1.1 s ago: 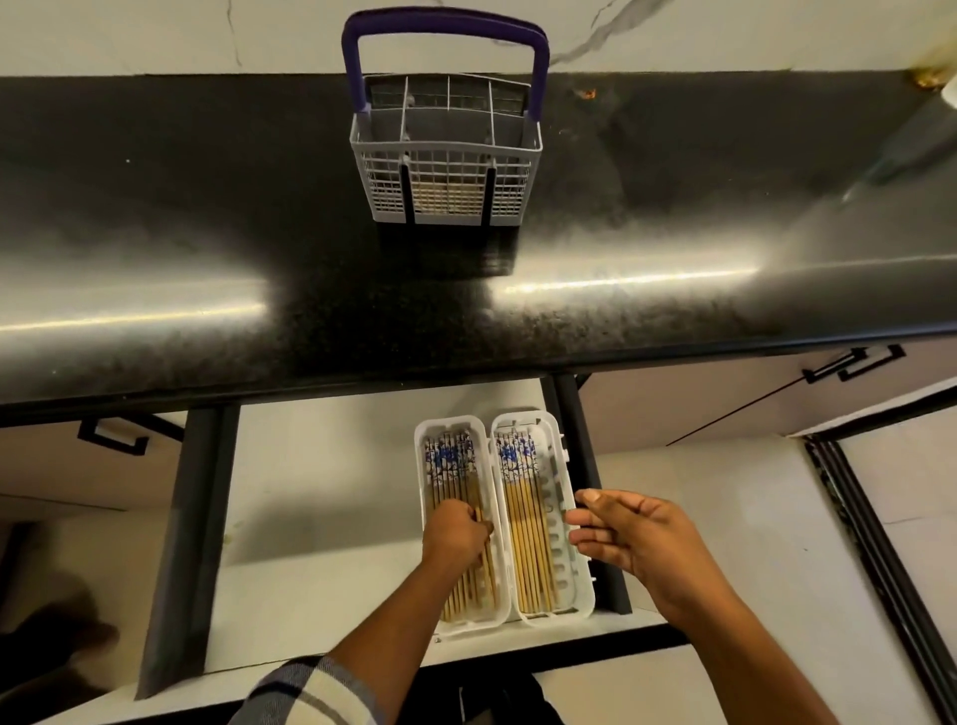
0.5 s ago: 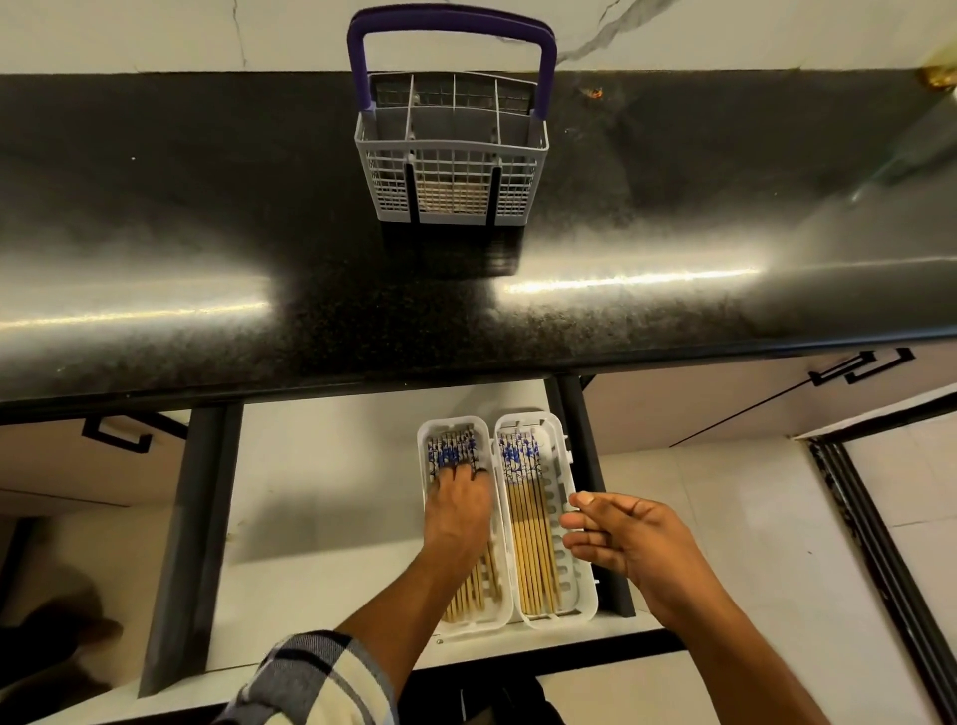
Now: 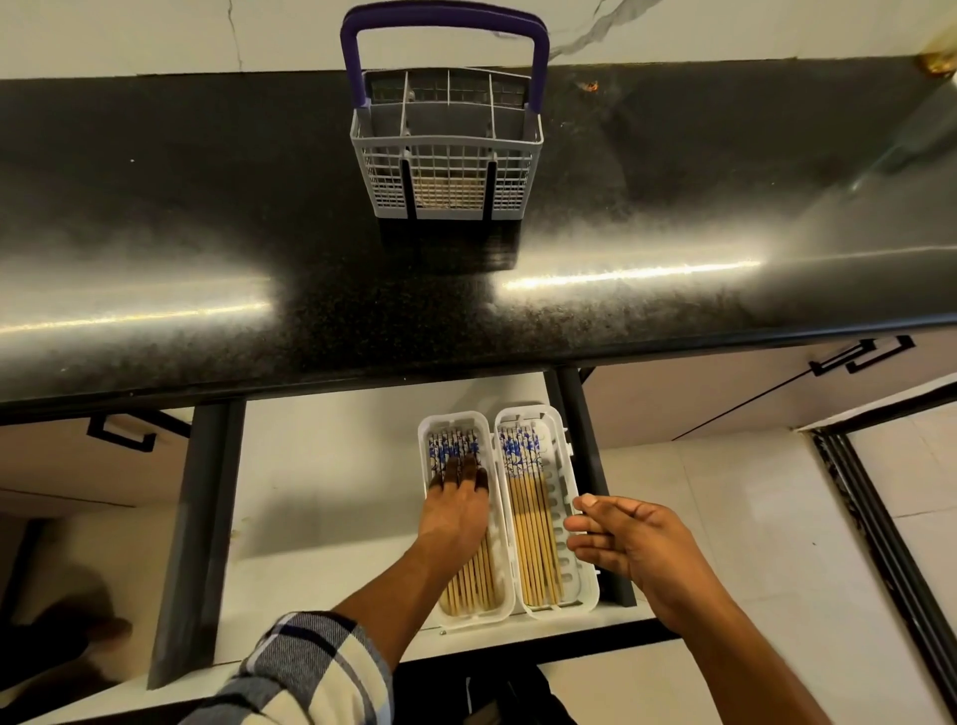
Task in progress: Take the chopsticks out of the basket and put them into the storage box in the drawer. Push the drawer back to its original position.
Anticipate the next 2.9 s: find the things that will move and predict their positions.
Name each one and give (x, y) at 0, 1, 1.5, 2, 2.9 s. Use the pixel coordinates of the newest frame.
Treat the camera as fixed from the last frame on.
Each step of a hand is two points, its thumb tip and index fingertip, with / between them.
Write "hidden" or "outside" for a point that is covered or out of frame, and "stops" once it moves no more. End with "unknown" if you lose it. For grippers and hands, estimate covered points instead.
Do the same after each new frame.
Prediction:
white drawer with black edges: (404, 523) (397, 516) (396, 443) (384, 416) hidden
left hand: (476, 510)/(476, 496) (330, 698)/(335, 673) (338, 540)/(324, 443) (323, 414)/(321, 341) (318, 380)/(312, 348)
right hand: (586, 498)/(572, 505) (658, 653)/(646, 609) (616, 495)/(629, 405) (594, 377)/(606, 309) (604, 352)/(607, 313)

